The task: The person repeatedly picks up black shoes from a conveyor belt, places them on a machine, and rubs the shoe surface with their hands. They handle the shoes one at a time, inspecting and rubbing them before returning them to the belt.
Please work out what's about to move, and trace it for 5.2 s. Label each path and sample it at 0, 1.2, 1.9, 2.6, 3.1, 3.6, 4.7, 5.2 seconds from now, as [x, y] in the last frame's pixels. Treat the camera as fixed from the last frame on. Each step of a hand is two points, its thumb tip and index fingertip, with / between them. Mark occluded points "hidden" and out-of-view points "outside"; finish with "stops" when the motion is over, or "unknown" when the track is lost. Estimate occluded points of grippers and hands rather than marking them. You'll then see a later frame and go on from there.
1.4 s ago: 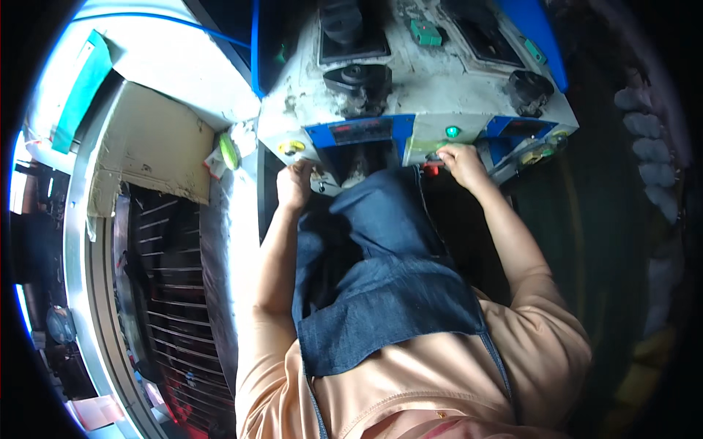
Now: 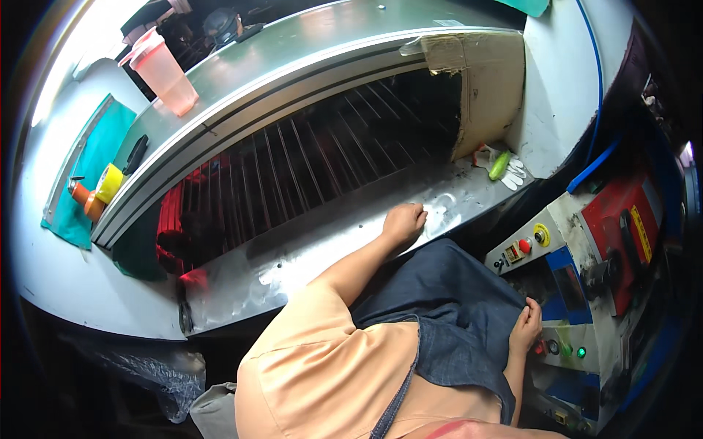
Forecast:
right hand: [528, 308]/[529, 299] [529, 308]/[530, 300] [531, 308]/[531, 301] [577, 322]/[605, 290] [581, 324]/[605, 293] [575, 321]/[598, 289] [538, 321]/[548, 291] [522, 321]/[524, 293]

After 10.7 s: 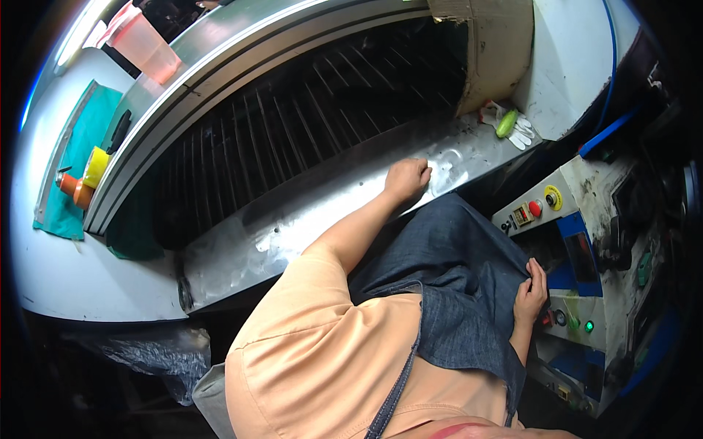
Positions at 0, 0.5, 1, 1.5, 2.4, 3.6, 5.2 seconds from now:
black shoe: hidden hidden hidden hidden hidden [331, 187] [655, 293]
right hand: [531, 283]/[533, 260] [531, 283]/[532, 260] [525, 281]/[529, 260] [520, 281]/[526, 262] [530, 284]/[533, 261] [504, 237]/[509, 215] [644, 312]/[660, 299]

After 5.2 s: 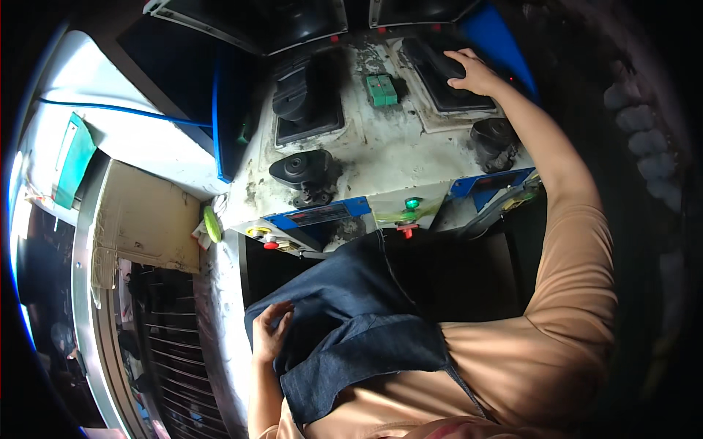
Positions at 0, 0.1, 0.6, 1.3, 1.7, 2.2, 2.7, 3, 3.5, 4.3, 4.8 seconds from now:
black lace-up shoe: [294, 88] [294, 88] [294, 88] [294, 88] [294, 88] [294, 88] [332, 87] [307, 100] [197, 331] outside outside
black shoe: [433, 63] [435, 65] [448, 86] [448, 86] hidden hidden hidden hidden hidden hidden hidden
left hand: [290, 315]/[290, 305] [307, 298]/[307, 289] [413, 244]/[415, 234] [402, 228]/[401, 235] [262, 267]/[265, 270] [237, 298]/[234, 302] [242, 291]/[240, 295] [237, 292]/[235, 294] [207, 344]/[210, 321] outside [198, 399]/[190, 400]
right hand: [451, 83]/[445, 52] [452, 85]/[446, 53] [534, 175]/[529, 182] [510, 210]/[509, 215] [445, 258]/[441, 254] [309, 117]/[302, 93] [318, 78]/[330, 62] [341, 74]/[332, 81] [230, 326]/[220, 294] [285, 280]/[284, 272] [311, 262]/[308, 254]

